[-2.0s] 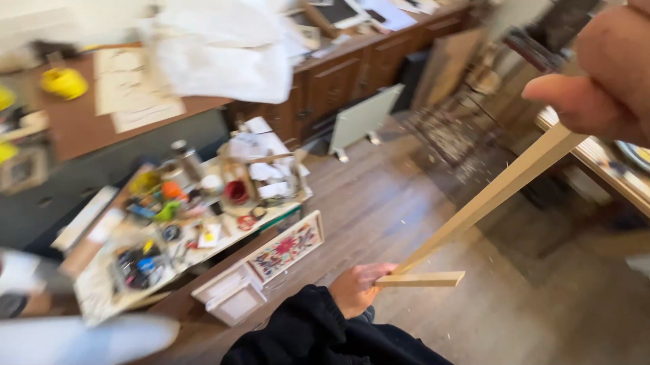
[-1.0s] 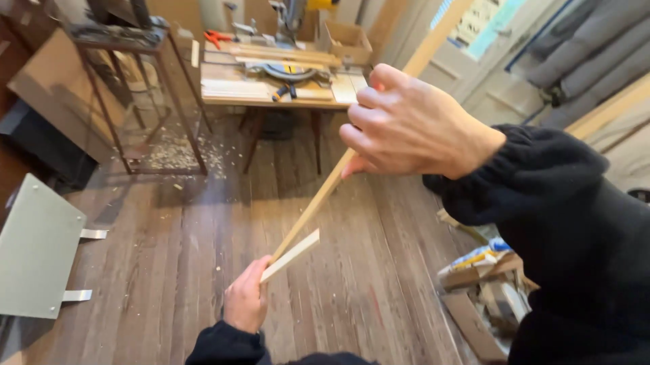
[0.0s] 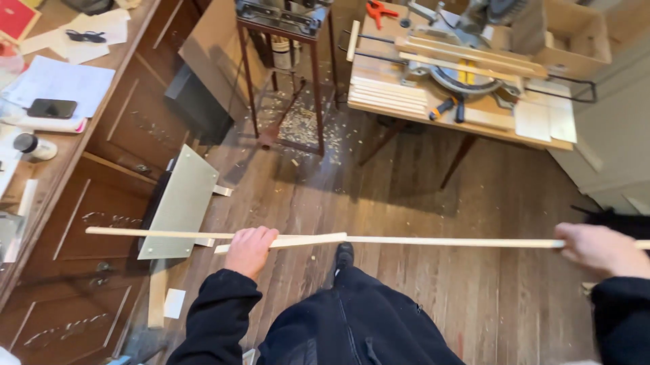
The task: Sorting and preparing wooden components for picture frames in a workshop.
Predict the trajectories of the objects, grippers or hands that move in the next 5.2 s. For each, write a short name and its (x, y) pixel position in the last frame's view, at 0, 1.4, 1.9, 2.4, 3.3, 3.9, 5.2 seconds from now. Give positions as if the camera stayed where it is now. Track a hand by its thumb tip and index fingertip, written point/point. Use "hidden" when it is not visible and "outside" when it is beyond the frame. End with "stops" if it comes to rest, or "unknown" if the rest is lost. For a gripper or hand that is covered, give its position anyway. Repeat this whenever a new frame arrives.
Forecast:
long thin wooden strip: (427, 241) (345, 121) (366, 125) (397, 114) (419, 101) (393, 92) hidden
short wooden strip: (281, 242) (225, 70) (277, 67) (328, 58) (364, 35) (401, 52) (381, 49)
left hand: (268, 242)/(275, 235) (220, 84)/(227, 78) (264, 79)/(274, 74) (307, 72)/(315, 69) (324, 54)/(330, 52) (316, 74)/(315, 74) unknown
right hand: (558, 251)/(558, 243) (351, 139)/(361, 149) (370, 142)/(376, 154) (399, 127)/(401, 139) (379, 70)/(372, 74) (408, 90)/(408, 90) (517, 112)/(529, 104)

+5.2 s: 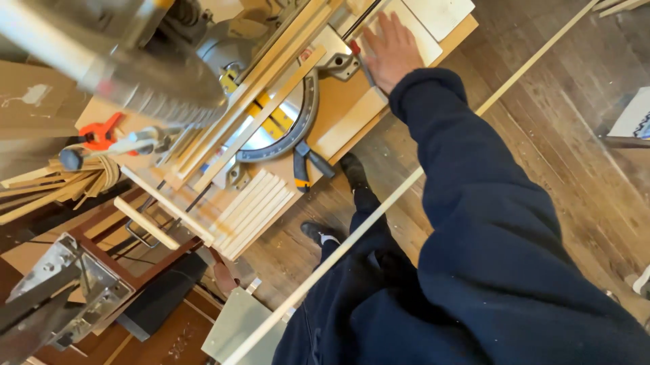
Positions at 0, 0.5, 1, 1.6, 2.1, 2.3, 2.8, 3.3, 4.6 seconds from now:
long thin wooden strip: hidden hidden (406, 185) (266, 321) outside outside (263, 347) (262, 345) (257, 341)
small wooden block: hidden hidden (417, 52) outside outside outside (262, 223) (277, 207) (268, 202)
right hand: (368, 60)/(368, 27) (389, 45)/(381, 28) (430, 56)/(423, 51) outside outside outside (267, 230)/(269, 226) (279, 213)/(282, 214) (271, 205)/(272, 208)

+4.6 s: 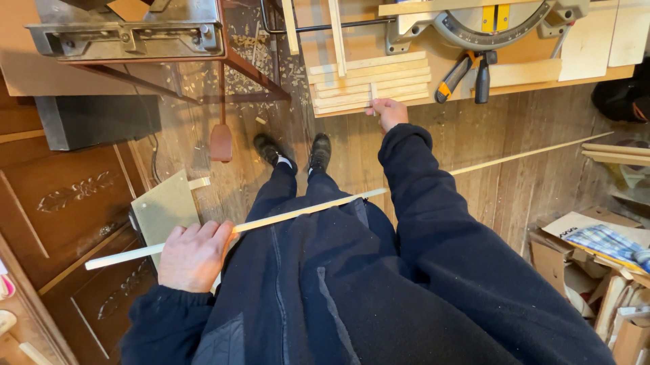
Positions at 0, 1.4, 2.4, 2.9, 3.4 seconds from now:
long thin wooden strip: (364, 195) (325, 207) (287, 213) stops
small wooden block: (374, 94) hidden (149, 212) hidden hidden
left hand: (229, 238)/(226, 231) (220, 214)/(219, 197) (133, 219)/(136, 216) (159, 231)/(157, 213) (157, 224)/(157, 223)
right hand: (375, 99)/(371, 103) (246, 209)/(249, 201) (233, 206)/(233, 200) (230, 207)/(231, 201) (229, 211)/(230, 204)

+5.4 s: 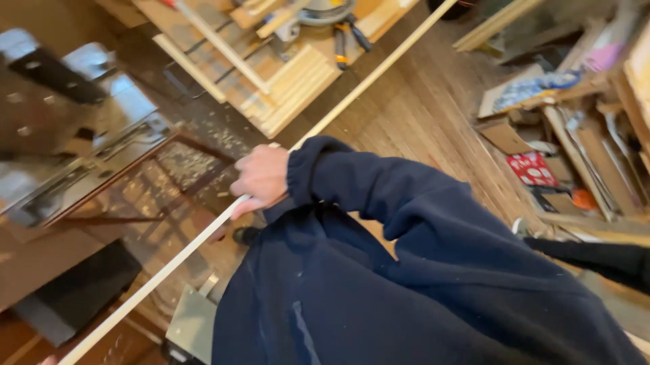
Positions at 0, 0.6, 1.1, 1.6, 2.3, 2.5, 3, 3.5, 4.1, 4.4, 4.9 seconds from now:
long thin wooden strip: (295, 148) (262, 104) (255, 92) (306, 99) (327, 70) (338, 59) (308, 38) (265, 38) (253, 38) (237, 44) (223, 75)
left hand: (151, 332)/(149, 328) (165, 176)/(154, 161) (111, 182)/(99, 172) unknown
right hand: (238, 220)/(252, 192) (279, 101)/(293, 95) (247, 121)/(269, 113) (232, 144)/(259, 133) (269, 116)/(293, 105) (278, 105)/(303, 95) (275, 97)/(290, 86) (259, 67)/(275, 64) (252, 69)/(269, 67) (244, 72)/(263, 69) (247, 76)/(271, 70)

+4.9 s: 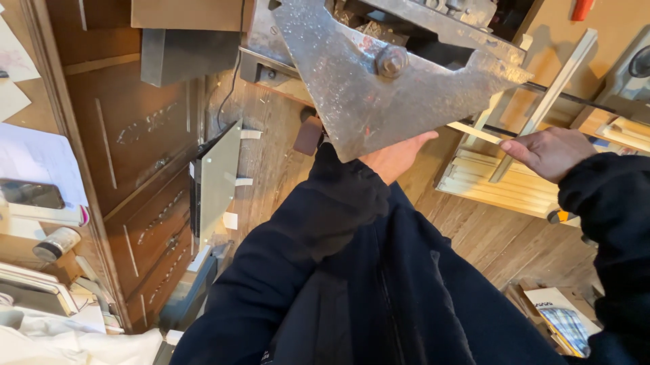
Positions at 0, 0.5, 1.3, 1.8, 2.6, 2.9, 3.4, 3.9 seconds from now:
long thin wooden strip: (498, 140) (486, 137) (489, 134) (492, 133) hidden hidden (459, 129) (431, 107)
left hand: (432, 132)/(425, 102) (425, 134)/(420, 105) (428, 133)/(423, 110) (428, 135)/(418, 105) (417, 129)/(406, 98) (428, 128)/(416, 97) (428, 128)/(417, 101) (431, 130)/(408, 102)
right hand: (503, 147)/(519, 156) (493, 140)/(518, 163) (448, 120)/(452, 112) (448, 124)/(445, 111) (457, 124)/(451, 107) (456, 124)/(450, 105) (445, 121)/(439, 111) (439, 103)/(463, 135)

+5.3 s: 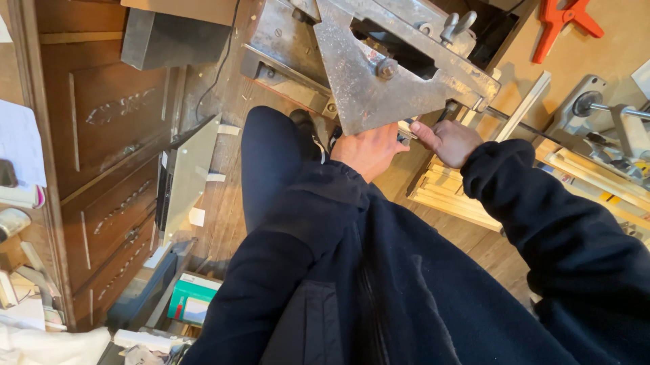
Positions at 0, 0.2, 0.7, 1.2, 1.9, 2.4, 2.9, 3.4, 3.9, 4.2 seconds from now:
long thin wooden strip: (406, 128) (406, 125) (405, 123) (405, 122) (409, 119) (464, 221) (470, 251) (445, 295) (448, 298) (456, 288)
small wooden block: hidden hidden hidden hidden hidden hidden (297, 207) (299, 214) (296, 251) (300, 244)
left hand: (407, 146)/(387, 120) (408, 145)/(386, 120) (407, 145)/(385, 113) (405, 145)/(385, 112) (409, 145)/(391, 111) (388, 186)/(385, 179) (304, 207)/(305, 198) (320, 225)/(322, 212) (322, 252)/(329, 244) (326, 243)/(329, 230)
right hand: (414, 126)/(438, 156) (414, 124)/(439, 154) (414, 123)/(440, 152) (413, 122)/(437, 151) (417, 121)/(436, 143) (434, 193)/(444, 210) (443, 226)/(440, 252) (387, 249)/(387, 253) (368, 257)/(378, 258) (464, 177)/(486, 179)

